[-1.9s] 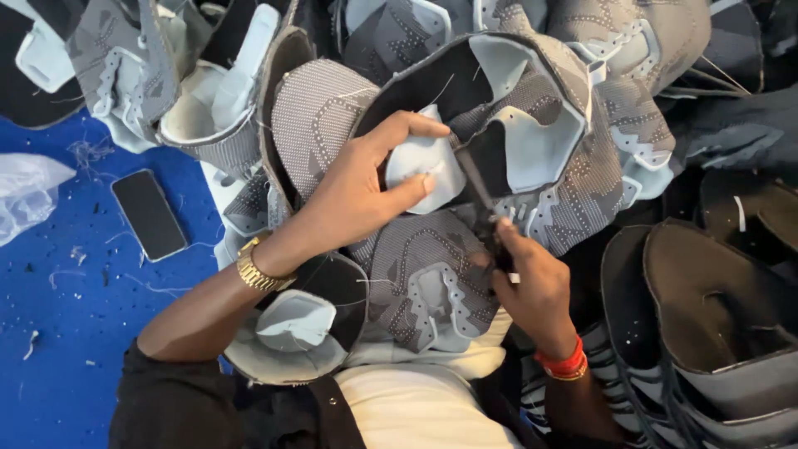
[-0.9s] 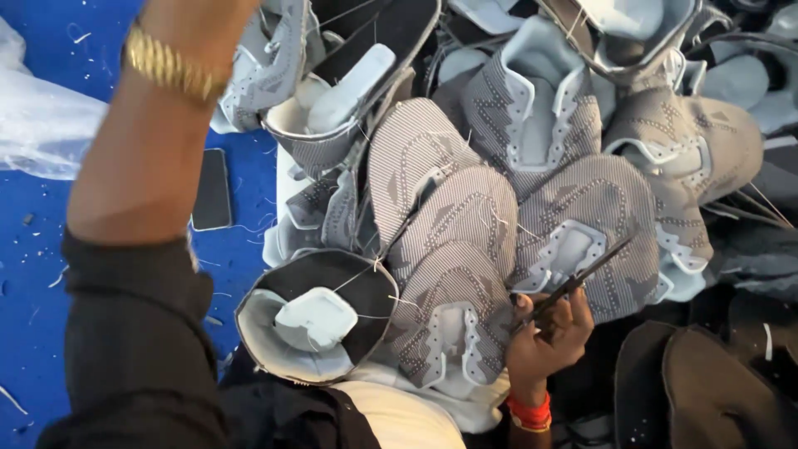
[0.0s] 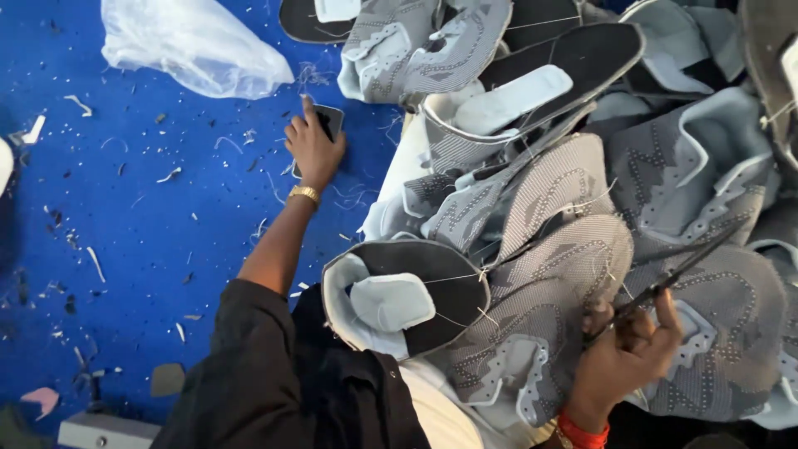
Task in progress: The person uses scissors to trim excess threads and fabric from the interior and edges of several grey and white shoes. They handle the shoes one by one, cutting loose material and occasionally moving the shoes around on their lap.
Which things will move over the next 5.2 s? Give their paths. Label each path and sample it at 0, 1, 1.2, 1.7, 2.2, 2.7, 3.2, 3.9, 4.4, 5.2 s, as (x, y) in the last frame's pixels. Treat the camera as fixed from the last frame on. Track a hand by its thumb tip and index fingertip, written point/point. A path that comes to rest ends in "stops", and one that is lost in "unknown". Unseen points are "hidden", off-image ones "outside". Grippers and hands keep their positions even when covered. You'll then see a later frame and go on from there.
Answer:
black-handled scissors: (657, 287) (659, 276) (658, 274) (651, 268) (653, 268) (657, 266) (658, 265) (658, 266) (645, 262) (660, 266)
left hand: (344, 134)/(302, 95) (314, 126)/(292, 99) (300, 113)/(288, 98) (312, 110)/(294, 97) (320, 105)/(297, 80) (310, 108)/(311, 92) (308, 104)/(308, 96) (312, 114)/(312, 94) (292, 55)/(288, 54) (304, 121)/(285, 98)
right hand: (611, 305)/(657, 296) (611, 300)/(653, 290) (614, 298)/(653, 288) (607, 286)/(650, 282) (609, 288)/(653, 279) (606, 285)/(655, 278) (613, 284)/(654, 276) (611, 284)/(656, 278) (603, 284)/(646, 273) (611, 287)/(657, 279)

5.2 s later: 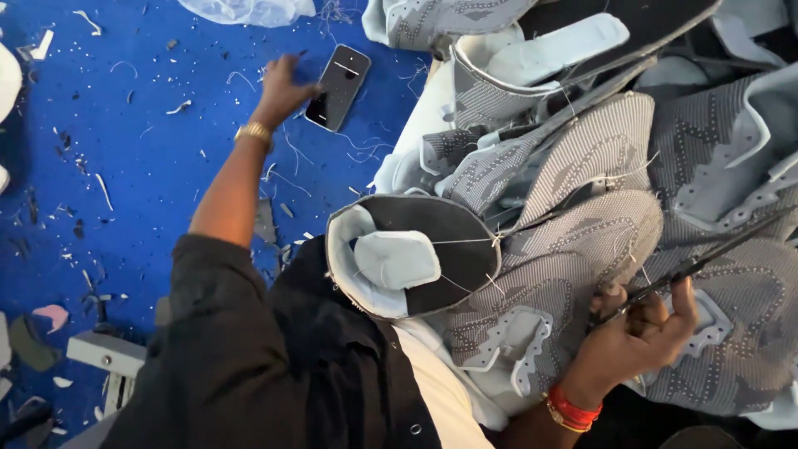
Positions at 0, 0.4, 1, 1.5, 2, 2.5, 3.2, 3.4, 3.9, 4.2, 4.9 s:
black-handled scissors: (682, 272) (678, 269) (675, 264) (675, 267) (678, 264) (673, 267) (683, 265) (677, 275) (707, 344) (734, 373) (738, 376)
left hand: (318, 82)/(299, 55) (322, 93)/(299, 66) (332, 95)/(303, 65) (331, 98)/(305, 64) (339, 88)/(311, 56) (316, 89)/(307, 69) (321, 80)/(311, 69) (319, 60)/(307, 48) outside outside (778, 176)/outside
right hand: (624, 289)/(676, 286) (622, 286)/(671, 282) (619, 283)/(667, 280) (619, 281)/(666, 280) (624, 287)/(670, 280) (621, 286)/(667, 279) (630, 287)/(676, 279) (630, 290)/(682, 285) (656, 353)/(728, 353) (665, 384)/(738, 385) (678, 391)/(750, 388)

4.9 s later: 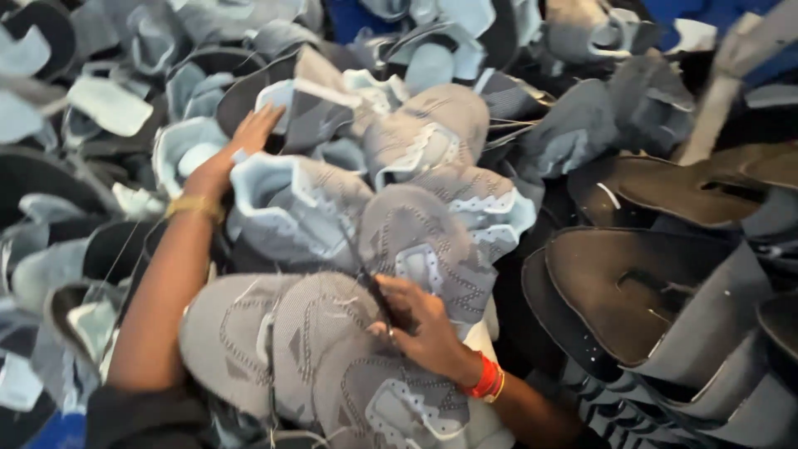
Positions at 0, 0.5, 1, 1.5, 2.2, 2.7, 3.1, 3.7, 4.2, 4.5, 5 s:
black-handled scissors: (370, 282) (357, 279) (343, 306) (184, 278) (367, 245) (384, 308) (384, 322) (377, 323) (372, 323) (357, 324) (352, 321)
grey knit shoe upper with white tag: hidden (193, 96) (46, 136) (14, 166) (146, 215) (286, 246) (298, 231) (307, 230) (299, 234) (292, 237) (288, 235)
left hand: (287, 157)/(284, 110) (211, 109)/(213, 88) (13, 164)/outside outside outside (256, 273)/(254, 233) (320, 292)/(306, 260) (297, 270)/(299, 261) (298, 277)/(300, 274) (281, 265)/(277, 263) (268, 265)/(264, 261)
right hand: (377, 327)/(379, 279) (367, 325)/(371, 277) (368, 377)/(348, 308) (263, 275)/(182, 287) (387, 303)/(377, 247) (409, 374)/(386, 306) (426, 370)/(380, 318) (420, 362)/(373, 326) (413, 361)/(367, 324) (401, 357)/(357, 332) (388, 366)/(357, 334)

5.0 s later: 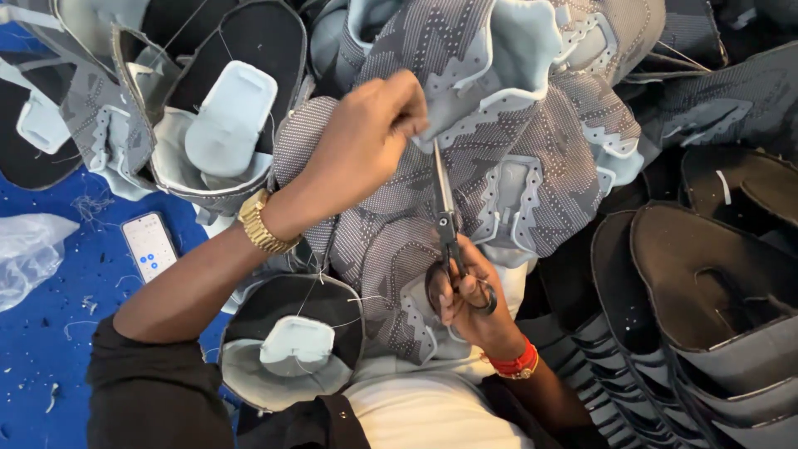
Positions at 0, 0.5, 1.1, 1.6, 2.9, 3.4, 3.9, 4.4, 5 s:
black-handled scissors: (446, 224) (444, 224) (435, 210) (476, 207) (433, 250) (435, 238) (422, 237) (479, 248) (457, 254)
grey knit shoe upper with white tag: (451, 102) (449, 115) (454, 107) (461, 111) (435, 141) stops
left hand: (410, 127)/(412, 120) (385, 136)/(390, 125) (400, 133)/(398, 127) (418, 147)/(403, 47) (388, 166)/(394, 160) (372, 162)/(386, 140) (390, 154)/(390, 147) (444, 145)/(456, 139) (445, 141)/(459, 138)
right hand: (476, 284)/(438, 239) (489, 273)/(434, 227) (463, 269)/(429, 219) (458, 267)/(472, 218) (477, 300)/(426, 256) (484, 286)/(429, 243) (454, 294)/(425, 245) (475, 312)/(471, 255) (464, 317)/(461, 254)

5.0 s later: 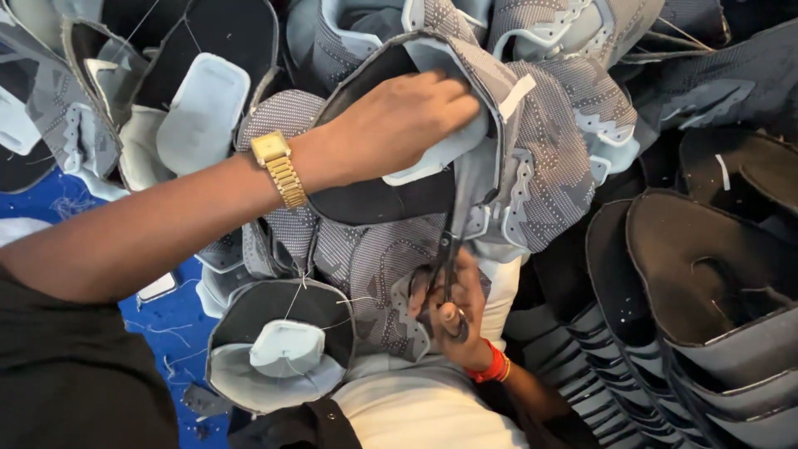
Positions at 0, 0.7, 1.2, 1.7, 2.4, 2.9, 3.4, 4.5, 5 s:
black-handled scissors: (448, 243) (458, 227) (467, 225) (454, 219) (451, 199) (446, 204) (455, 201) (456, 201) (450, 206)
left hand: (432, 124)/(447, 121) (443, 118)/(439, 111) (442, 146)/(438, 136) (437, 113)/(434, 104) (433, 113)/(432, 102) (430, 114)/(430, 102) (428, 114)/(439, 104) (434, 132)/(428, 119) (435, 137)/(421, 121)
right hand: (455, 309)/(452, 243) (480, 290)/(450, 239) (471, 292)/(464, 230) (477, 276)/(446, 226) (463, 261)/(447, 213) (471, 264)/(446, 221) (484, 256)/(452, 213) (485, 261)/(455, 219) (492, 254)/(451, 220)

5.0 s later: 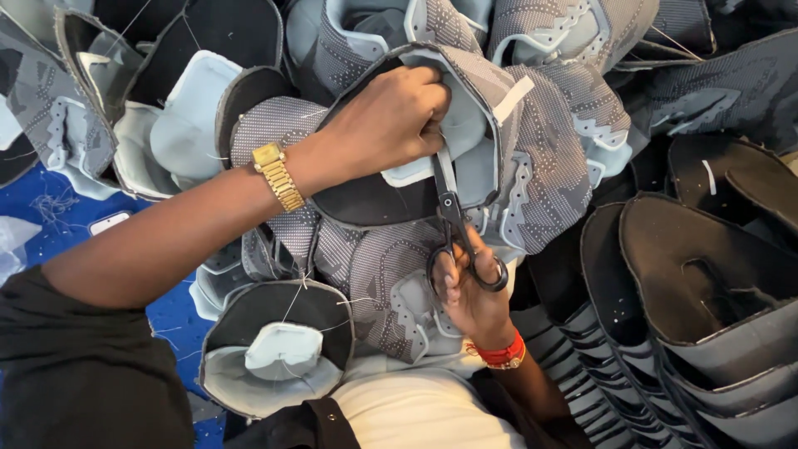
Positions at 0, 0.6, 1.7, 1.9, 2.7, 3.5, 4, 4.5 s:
black-handled scissors: (449, 205) (466, 222) (434, 226) (425, 229) (424, 235) (413, 238) (444, 234) (456, 237)
grey knit shoe upper with white tag: (418, 135) (418, 134) (383, 85) (384, 85) (390, 92) (394, 95) (389, 85) (428, 92)
left hand: (436, 136)/(423, 119) (431, 81)/(418, 73) (368, 185)/(375, 141) (376, 177)/(379, 153) (360, 162)/(370, 147) (364, 155)/(364, 146) (377, 158)/(366, 100) (392, 164)/(417, 111)
right hand: (491, 252)/(449, 219) (460, 289)/(468, 227) (438, 293)/(438, 228) (432, 296)/(431, 228) (484, 278)/(414, 240) (466, 290)/(409, 255) (450, 303)/(446, 231) (418, 295)/(455, 226)

